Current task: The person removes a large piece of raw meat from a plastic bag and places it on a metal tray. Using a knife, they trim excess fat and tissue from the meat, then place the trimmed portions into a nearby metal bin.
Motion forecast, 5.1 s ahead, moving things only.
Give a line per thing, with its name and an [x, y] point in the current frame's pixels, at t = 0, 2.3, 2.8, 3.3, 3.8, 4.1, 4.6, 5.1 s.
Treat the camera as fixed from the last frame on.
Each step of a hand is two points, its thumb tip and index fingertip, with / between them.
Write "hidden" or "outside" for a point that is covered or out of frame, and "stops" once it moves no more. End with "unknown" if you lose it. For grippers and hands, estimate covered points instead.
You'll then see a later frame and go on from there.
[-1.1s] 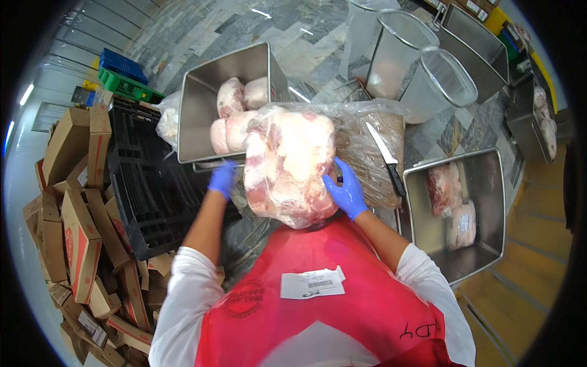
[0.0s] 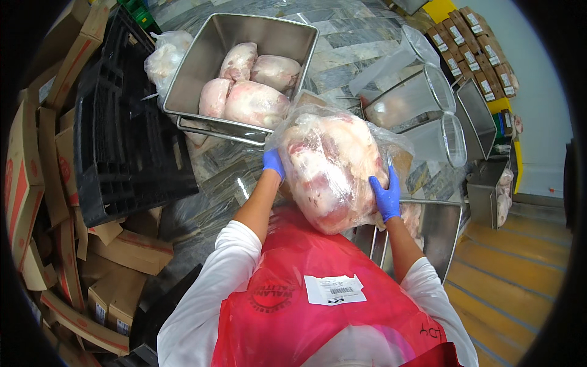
large piece of raw meat: [332, 171] [356, 151] [365, 144] [361, 161] [365, 163] [368, 161] [363, 162] [348, 160]
clear plastic meat bag: [321, 168] [270, 167] [303, 160] [273, 148] [298, 151] [301, 156] [294, 160] [287, 151]
blue and white paper label: hidden [334, 183] [347, 154] [359, 152] [363, 153] [325, 158] [286, 148] [295, 150]
left hand: [275, 144]/[285, 139] [257, 153]/[262, 157] [334, 165]/[330, 174] [236, 142]/[230, 141] [303, 151]/[314, 159] [318, 158]/[325, 166] [288, 145]/[292, 145] [306, 157]/[301, 148]
right hand: [370, 179]/[390, 165] [371, 154]/[387, 126] [397, 120]/[390, 123] [382, 181]/[394, 167] [361, 168]/[374, 157] [342, 174]/[343, 168] [366, 185]/[400, 167] [388, 182]/[384, 180]

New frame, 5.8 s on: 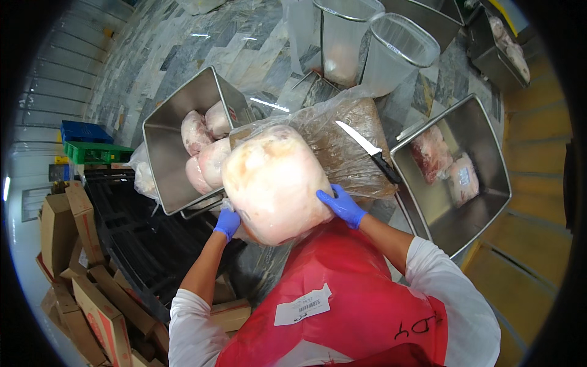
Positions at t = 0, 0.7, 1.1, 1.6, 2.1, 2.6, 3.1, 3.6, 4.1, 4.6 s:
large piece of raw meat: [276, 185] [329, 145] [340, 145] [311, 151] [311, 151] [312, 153] [312, 153] [315, 144] [308, 151] [313, 152]
clear plastic meat bag: [244, 224] [260, 187] [242, 201] [228, 220] [243, 228] [241, 221] [282, 203] [310, 192] [274, 174] [276, 179]
blue and white paper label: [227, 206] [203, 185] [167, 244] [150, 260] [182, 279] [186, 274] [222, 200] [257, 155] [223, 157] hidden
left hand: [241, 203]/[240, 195] [228, 194]/[226, 196] [187, 242]/[183, 241] [168, 256]/[166, 256] [196, 272]/[193, 274] [199, 271]/[199, 271] [235, 202]/[237, 201] [264, 153]/[265, 152] [229, 151]/[235, 149] [279, 178]/[274, 178]
right hand: [319, 193]/[326, 186] [368, 135]/[354, 132] [384, 147]/[369, 140] [318, 196]/[315, 183] [337, 169]/[340, 166] [266, 66]/[258, 50] [355, 214]/[357, 209] [372, 226]/[370, 217] [340, 155]/[346, 124] [285, 117]/[283, 101]

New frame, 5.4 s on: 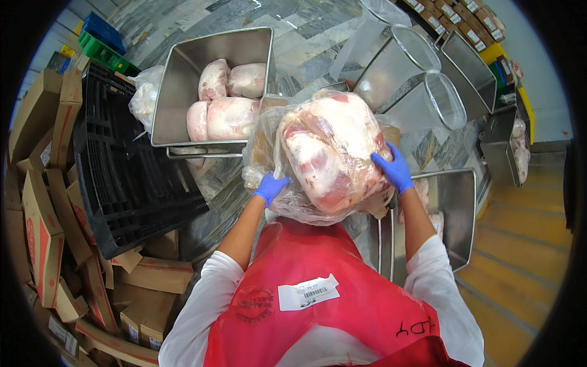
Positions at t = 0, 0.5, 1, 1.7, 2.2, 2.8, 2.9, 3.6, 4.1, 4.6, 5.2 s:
large piece of raw meat: [335, 153] [331, 155] [300, 165] [308, 150] [336, 143] [352, 148] [355, 154] [350, 161] [355, 161] [298, 171] [318, 159]
clear plastic meat bag: [284, 179] [294, 186] [258, 173] [286, 176] [307, 156] [265, 165] [279, 161] [283, 165] [279, 156] [250, 198] [280, 168]
blue and white paper label: hidden hidden hidden hidden [292, 110] [209, 159] [256, 147] [298, 156] [292, 156] [236, 174] [229, 118]
left hand: [288, 175]/[288, 174] [284, 168]/[291, 167] [246, 155]/[251, 152] [264, 124]/[272, 123] [300, 109]/[308, 108] [216, 158]/[215, 151] [258, 151]/[250, 132] [298, 160]/[294, 157] [302, 161]/[306, 162] [249, 180]/[252, 179] [249, 134]/[249, 144]
right hand: [373, 157]/[388, 145] [368, 159]/[383, 147] [325, 173]/[331, 159] [323, 166]/[352, 130] [351, 127]/[366, 106] [397, 133]/[380, 134] [398, 145]/[384, 145] [382, 166]/[392, 155] [396, 158]/[386, 160] [330, 157]/[339, 150] [364, 142]/[357, 139]

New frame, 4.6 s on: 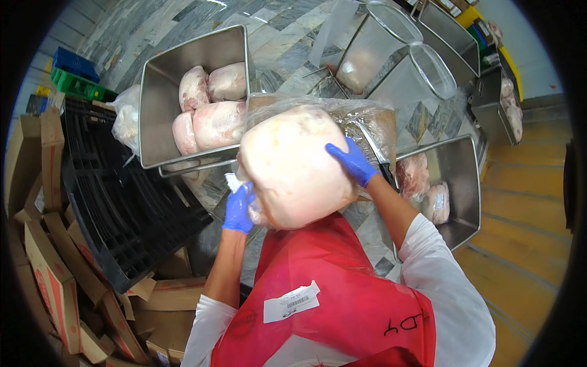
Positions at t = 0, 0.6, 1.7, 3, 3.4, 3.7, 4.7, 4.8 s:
large piece of raw meat: [297, 167] [313, 151] [332, 123] [333, 127] [324, 126] [326, 131] [336, 130] [336, 130]
clear plastic meat bag: [252, 204] [281, 171] [211, 186] [325, 182] [324, 174] [322, 169] [336, 169] [339, 170]
blue and white paper label: [233, 182] [216, 127] [88, 231] [296, 134] [293, 127] [279, 132] [328, 109] [325, 108]
left hand: [248, 185]/[251, 183] [241, 140]/[243, 151] [99, 218]/[101, 218] [297, 142]/[284, 113] [290, 136]/[283, 124] [280, 137]/[271, 129] [326, 115]/[326, 92] [319, 116]/[317, 91]
right hand: [328, 147]/[335, 138] [360, 127]/[352, 124] [350, 158]/[347, 148] [366, 227]/[368, 221] [357, 124]/[361, 118] [367, 119]/[370, 125] [403, 170]/[401, 168] [409, 188]/[407, 186]

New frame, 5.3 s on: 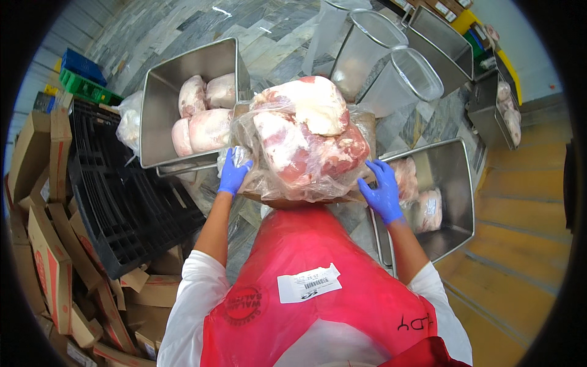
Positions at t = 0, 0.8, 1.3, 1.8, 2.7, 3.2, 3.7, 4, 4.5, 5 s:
clear plastic meat bag: [292, 174] [262, 152] [271, 146] [279, 157] [280, 173] [289, 166] [297, 174] [296, 174] stops
blue and white paper label: [238, 156] [205, 99] [219, 106] [259, 171] [244, 158] [238, 145] [309, 123] [308, 119] [297, 112] [304, 72]
black-handled knife: [370, 183] [370, 183] [370, 183] [370, 183] [370, 183] [370, 183] [370, 183] [370, 183] [366, 175] [392, 195]
left hand: [248, 162]/[232, 147] [213, 103]/[208, 105] [229, 112]/[211, 100] [271, 177]/[269, 181] [253, 163]/[249, 156] [248, 148]/[240, 137] [310, 131]/[307, 107] [310, 124]/[305, 102] [299, 119]/[293, 99] [301, 83]/[297, 79]
right hand: [361, 182]/[370, 162] [352, 119]/[350, 120] [359, 115]/[356, 116] [354, 102]/[353, 110] [326, 176]/[318, 161] [341, 166]/[339, 156] [334, 141]/[334, 141] [337, 144]/[335, 144] [358, 183]/[366, 175] [384, 212]/[394, 200]

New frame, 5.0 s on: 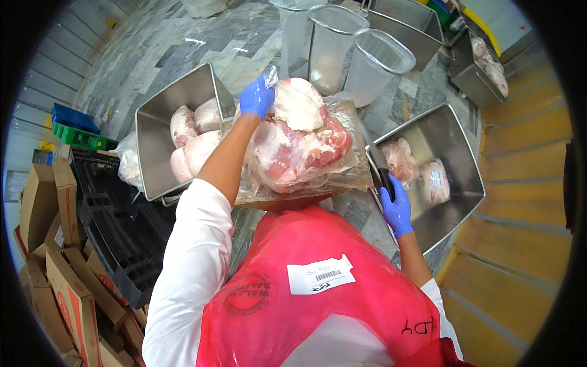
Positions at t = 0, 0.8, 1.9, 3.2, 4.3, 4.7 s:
blue and white paper label: [271, 78] [271, 91] [266, 95] [252, 100] [252, 107] [247, 103]
black-handled knife: [381, 168] [327, 145] [329, 164] [319, 158] [322, 146] [335, 144]
left hand: [271, 89]/[267, 86] [271, 101]/[266, 87] [267, 104]/[263, 90] [256, 109]/[248, 96] stops
right hand: [380, 190]/[387, 175] [355, 163]/[350, 150] [336, 194]/[340, 176] [321, 187]/[325, 171] [332, 173]/[331, 156] [350, 172]/[348, 152]

